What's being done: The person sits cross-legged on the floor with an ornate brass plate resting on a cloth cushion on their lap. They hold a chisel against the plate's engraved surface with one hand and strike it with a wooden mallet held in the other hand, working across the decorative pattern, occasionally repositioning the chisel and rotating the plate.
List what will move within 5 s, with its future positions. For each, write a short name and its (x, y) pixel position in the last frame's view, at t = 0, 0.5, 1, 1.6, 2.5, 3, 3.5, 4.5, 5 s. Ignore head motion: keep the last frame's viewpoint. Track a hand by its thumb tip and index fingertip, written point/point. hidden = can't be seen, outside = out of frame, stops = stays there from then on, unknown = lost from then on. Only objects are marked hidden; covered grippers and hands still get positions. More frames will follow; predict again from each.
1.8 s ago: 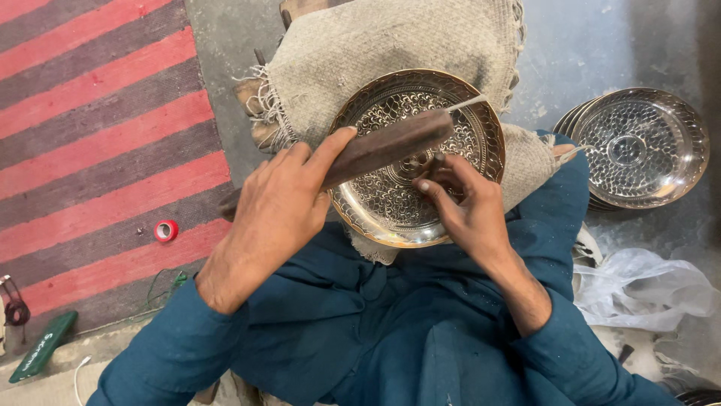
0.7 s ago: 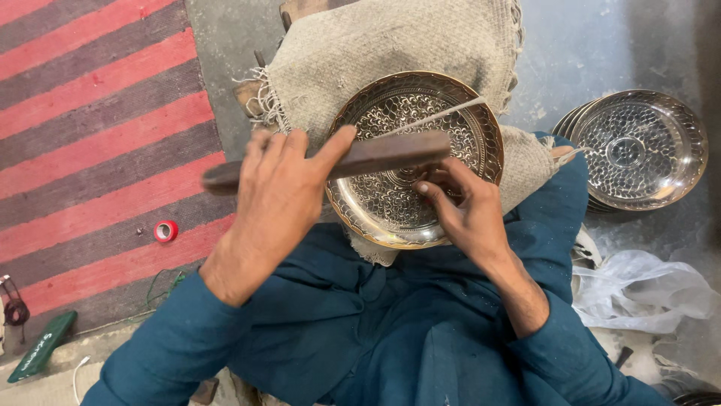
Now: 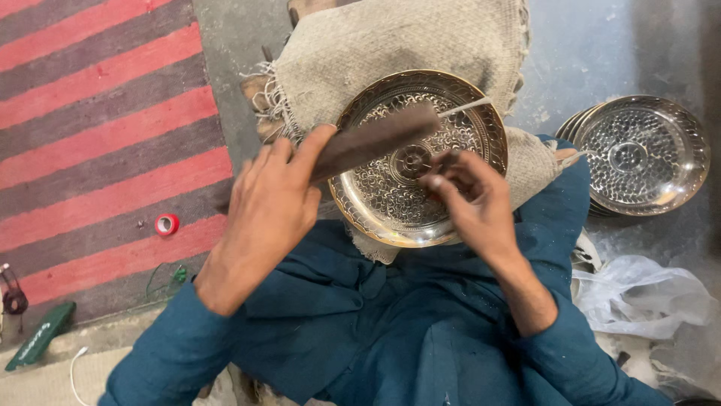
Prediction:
dark wooden mallet stick: (332, 156) (330, 281) (351, 267) (337, 247) (333, 241) (335, 237) (334, 240) (318, 235) (330, 224)
small metal chisel: (430, 168) (412, 188) (399, 195) (397, 202) (398, 196) (399, 194) (400, 196) (408, 182) (412, 182)
left hand: (310, 188)/(326, 126) (351, 297)/(336, 277) (367, 294)/(346, 262) (341, 277)/(322, 222) (338, 265)/(315, 213) (338, 265)/(315, 217) (335, 264)/(316, 215) (331, 266)/(307, 214) (338, 257)/(313, 200)
right hand: (435, 180)/(435, 160) (425, 205)/(411, 189) (409, 211)/(398, 194) (410, 217)/(391, 198) (409, 213)/(395, 189) (410, 212)/(394, 194) (408, 212)/(398, 195) (416, 197)/(403, 179) (417, 202)/(410, 181)

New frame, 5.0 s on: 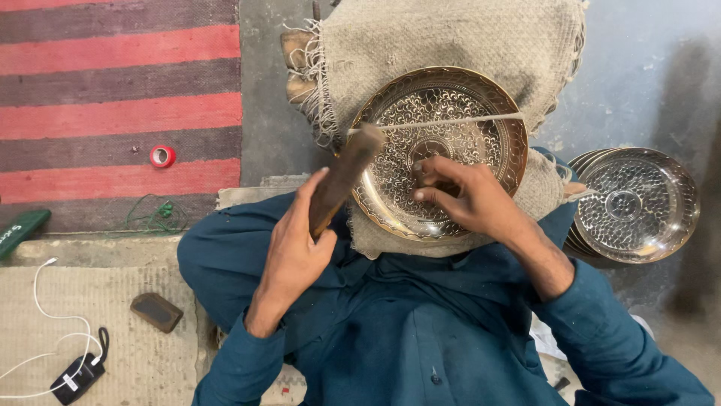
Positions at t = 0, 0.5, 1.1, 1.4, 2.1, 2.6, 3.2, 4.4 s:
dark wooden mallet stick: (329, 197) (337, 190) (334, 195) (328, 185) (323, 185) (333, 160) (341, 185) (349, 164)
small metal chisel: (418, 177) (417, 178) (417, 183) (415, 178) (421, 176) (428, 176) (432, 170) (431, 171)
left hand: (329, 231)/(319, 170) (321, 221)/(330, 166) (322, 216)/(325, 165) (325, 214)/(324, 160) (318, 217)/(317, 161) (327, 200)/(336, 137) (333, 219)/(337, 156) (331, 190)/(336, 137)
right hand: (418, 198)/(416, 175) (422, 195)/(416, 168) (417, 197)/(414, 180) (418, 194)/(412, 173) (422, 193)/(415, 170) (424, 195)/(423, 170) (429, 187)/(429, 160) (427, 187)/(428, 161)

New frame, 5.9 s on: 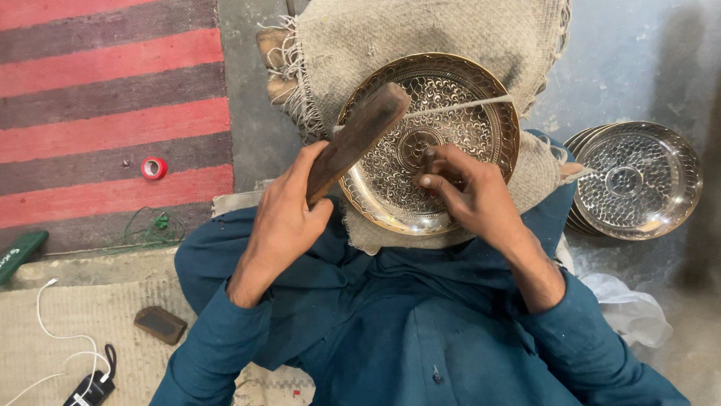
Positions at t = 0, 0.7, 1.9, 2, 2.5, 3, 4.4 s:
dark wooden mallet stick: (337, 160) (335, 160) (348, 149) (339, 162) (347, 148) (338, 162) (340, 145)
small metal chisel: (428, 164) (434, 164) (433, 167) (432, 170) (431, 165) (432, 167) (453, 162)
left hand: (323, 200)/(320, 141) (317, 196)/(320, 138) (322, 183)/(341, 124) (320, 180)/(341, 125) (321, 183)/(344, 130) (317, 182)/(341, 131) (313, 188)/(326, 126)
right hand: (425, 181)/(425, 159) (432, 182)/(432, 153) (427, 183)/(433, 153) (427, 184)/(433, 155) (426, 184)/(431, 156) (425, 183)/(430, 162) (442, 175)/(441, 156)

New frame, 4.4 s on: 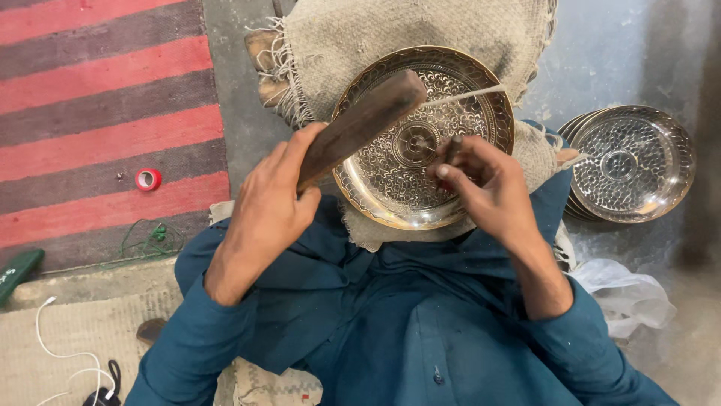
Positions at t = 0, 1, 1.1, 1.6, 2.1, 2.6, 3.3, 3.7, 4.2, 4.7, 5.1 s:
dark wooden mallet stick: (336, 144) (375, 127) (362, 145) (363, 141) (344, 151) (360, 134) (361, 146) (376, 133) (348, 142) (352, 184) (332, 204)
small metal chisel: (449, 156) (445, 169) (444, 169) (443, 168) (440, 171) (439, 169) (447, 172) (448, 173) (443, 175) (421, 166) (419, 165)
left hand: (311, 189)/(320, 125) (342, 172)/(365, 102) (331, 161)/(370, 108) (329, 168)/(358, 112) (324, 160)/(357, 111) (323, 164)/(349, 109) (330, 176)/(351, 122) (338, 165)/(371, 96) (340, 147)/(380, 100) (335, 224)/(336, 170) (324, 240)/(318, 188)
right hand: (439, 169)/(437, 150) (434, 183)/(444, 160) (434, 183)/(444, 160) (435, 183)/(444, 157) (433, 183)/(443, 164) (432, 184)/(441, 160) (438, 183)/(444, 166) (435, 184)/(443, 165) (435, 187)/(443, 169) (421, 188)/(417, 167) (420, 184)/(417, 154)

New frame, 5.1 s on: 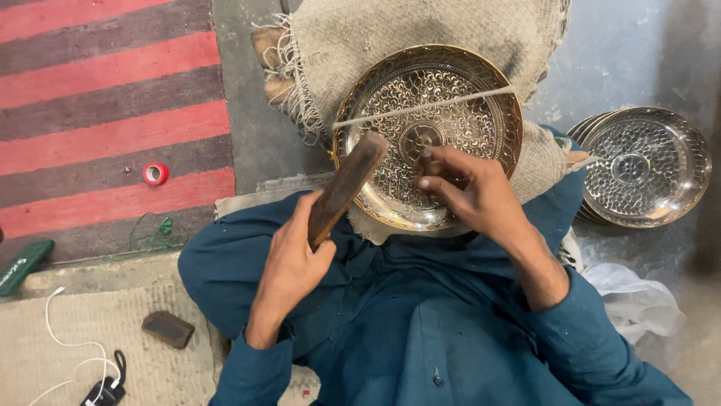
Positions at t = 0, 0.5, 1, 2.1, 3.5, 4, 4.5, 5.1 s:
dark wooden mallet stick: (335, 202) (334, 161) (332, 178) (340, 158) (326, 187) (337, 318) (370, 321) (370, 321)
small metal chisel: (424, 165) (425, 164) (424, 169) (421, 167) (439, 147) hidden hidden (552, 227)
left hand: (326, 238)/(321, 186) (321, 204)/(318, 142) (317, 201)/(327, 144) (319, 201)/(332, 143) (299, 210)/(311, 157) (332, 341)/(334, 306) (387, 222)/(368, 222) (340, 151)/(334, 143)
right hand: (423, 184)/(422, 153) (423, 183)/(423, 154) (421, 186)/(419, 158) (422, 186)/(419, 159) (437, 157)/(433, 135) unknown

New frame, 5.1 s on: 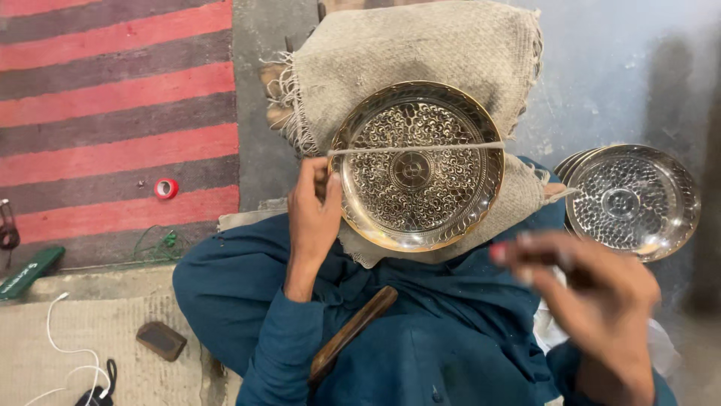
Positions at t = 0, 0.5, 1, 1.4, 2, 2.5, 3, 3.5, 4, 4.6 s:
dark wooden mallet stick: (346, 334) (350, 335) (328, 333) (326, 251) (319, 245) (312, 231) (306, 224) (305, 219) stops
small metal chisel: (532, 255) (399, 200) (397, 197) (394, 198) (387, 207) (396, 197) stops
left hand: (338, 175)/(333, 167) (347, 364)/(341, 322) (328, 356)/(333, 318) (339, 285)/(326, 239) (323, 272)/(307, 218) (319, 263)/(309, 211) (308, 249)/(308, 192) (308, 244)/(309, 195) (311, 241)/(304, 189) (313, 239)/(301, 188)
right hand: (522, 256)/(526, 233) (409, 217)/(394, 196) (402, 217)/(392, 196) (401, 218)/(393, 198) (397, 221)/(385, 200) (399, 214)/(393, 188) (399, 214)/(394, 192) (401, 211)/(394, 188) stops

